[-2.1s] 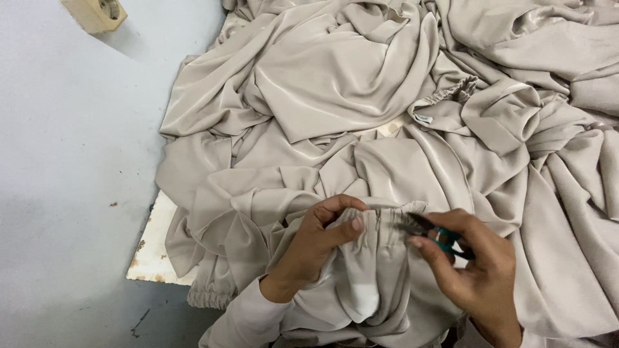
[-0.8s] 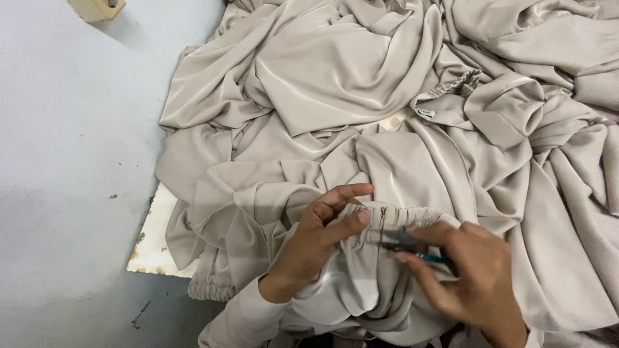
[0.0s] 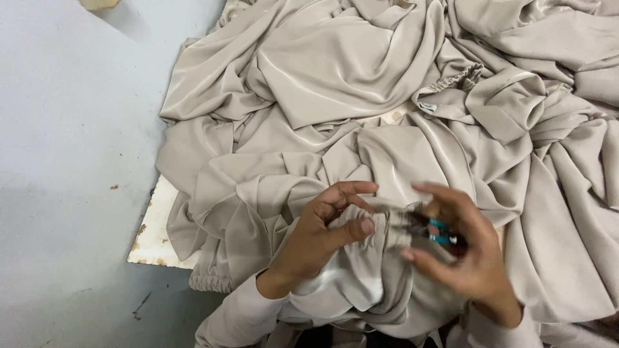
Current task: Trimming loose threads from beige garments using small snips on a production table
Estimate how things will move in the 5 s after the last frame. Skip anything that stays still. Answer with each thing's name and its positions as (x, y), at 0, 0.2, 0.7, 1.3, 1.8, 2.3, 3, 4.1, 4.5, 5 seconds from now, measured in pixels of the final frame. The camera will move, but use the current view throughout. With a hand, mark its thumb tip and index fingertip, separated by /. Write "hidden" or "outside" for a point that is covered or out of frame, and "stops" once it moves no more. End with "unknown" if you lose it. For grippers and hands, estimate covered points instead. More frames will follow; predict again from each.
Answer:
teal and black thread snips: (433, 231) (428, 247) (424, 254) (418, 262) (419, 261) (406, 258) (432, 269) (405, 254) (434, 248) (429, 206)
beige garment with elastic waistband: (377, 273) (376, 267) (383, 267) (383, 263) (381, 264) (377, 264) (376, 263) (365, 263) stops
left hand: (374, 224)/(375, 191) (353, 219)/(362, 227) (359, 247)/(371, 248) (370, 253)/(370, 254) (374, 258)/(373, 242) (376, 270)/(375, 256) (361, 263)/(362, 240) (347, 246)/(351, 235) (355, 257)/(352, 251) (308, 236)/(329, 231)
right hand: (401, 256)/(416, 209) (420, 228)/(411, 224) (405, 264)/(407, 276) (406, 266)/(413, 250) (407, 259)/(415, 251) (395, 257)/(406, 246) (399, 288)/(433, 252) (390, 251)/(404, 242) (407, 239)/(424, 226) (399, 208)/(393, 187)

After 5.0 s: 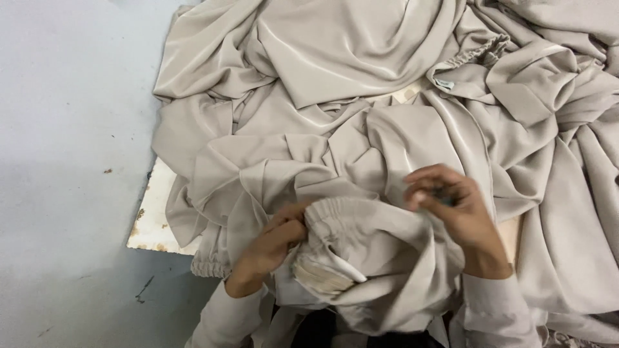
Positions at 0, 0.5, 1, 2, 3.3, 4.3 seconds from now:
teal and black thread snips: (445, 196) (394, 221) (478, 197) (447, 217) (396, 234) (432, 227)
beige garment with elastic waistband: (375, 263) (372, 262) (383, 254) (388, 265) (380, 277) (382, 266)
left hand: (313, 228)/(335, 223) (330, 215)/(359, 195) (339, 228)/(346, 192) (381, 222)/(365, 221) (388, 236)/(373, 227) (372, 235)/(381, 192)
right hand: (411, 197)/(405, 175) (366, 231)/(377, 183) (450, 196)/(444, 190) (423, 209)/(421, 210) (390, 232)/(406, 228) (405, 229)/(409, 220)

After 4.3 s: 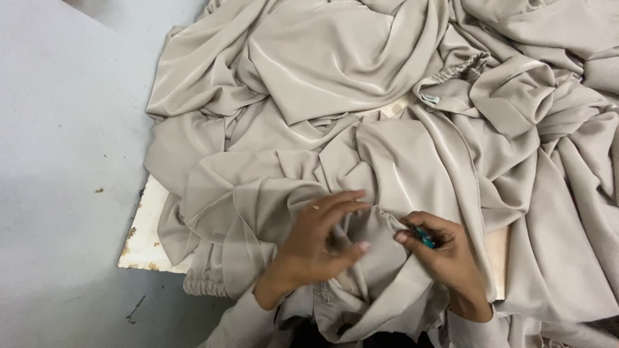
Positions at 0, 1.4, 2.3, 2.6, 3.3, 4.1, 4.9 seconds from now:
teal and black thread snips: (424, 236) (426, 245) (443, 248) (430, 242) (413, 238) (470, 255) (444, 248)
beige garment with elastic waistband: (375, 276) (375, 285) (381, 286) (383, 286) (380, 284) (381, 277) (375, 281)
left hand: (364, 246)/(372, 203) (391, 244)/(378, 226) (395, 242)/(402, 235) (397, 242)/(401, 238) (399, 243)/(405, 236) (356, 229)/(356, 253) (390, 237)/(389, 199)
right hand: (397, 239)/(401, 230) (394, 256)/(417, 223) (433, 245)/(444, 239) (431, 241)/(444, 239) (421, 242)/(427, 236) (432, 246)/(443, 219) (423, 247)/(437, 235)

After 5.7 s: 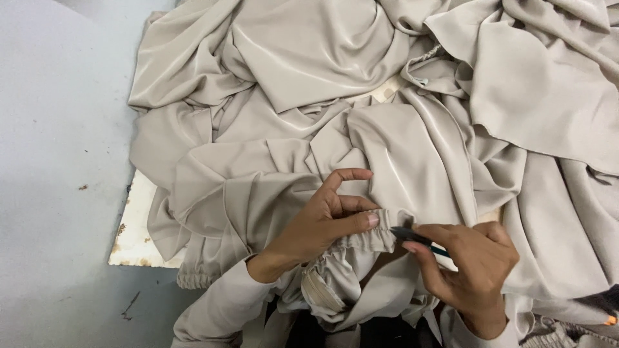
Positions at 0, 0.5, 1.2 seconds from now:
teal and black thread snips: (424, 243) (421, 247) (396, 164)
beige garment with elastic waistband: (360, 273) (360, 272) (355, 248)
right hand: (410, 236)/(423, 233) (403, 244)/(412, 235) (364, 170)/(357, 148)

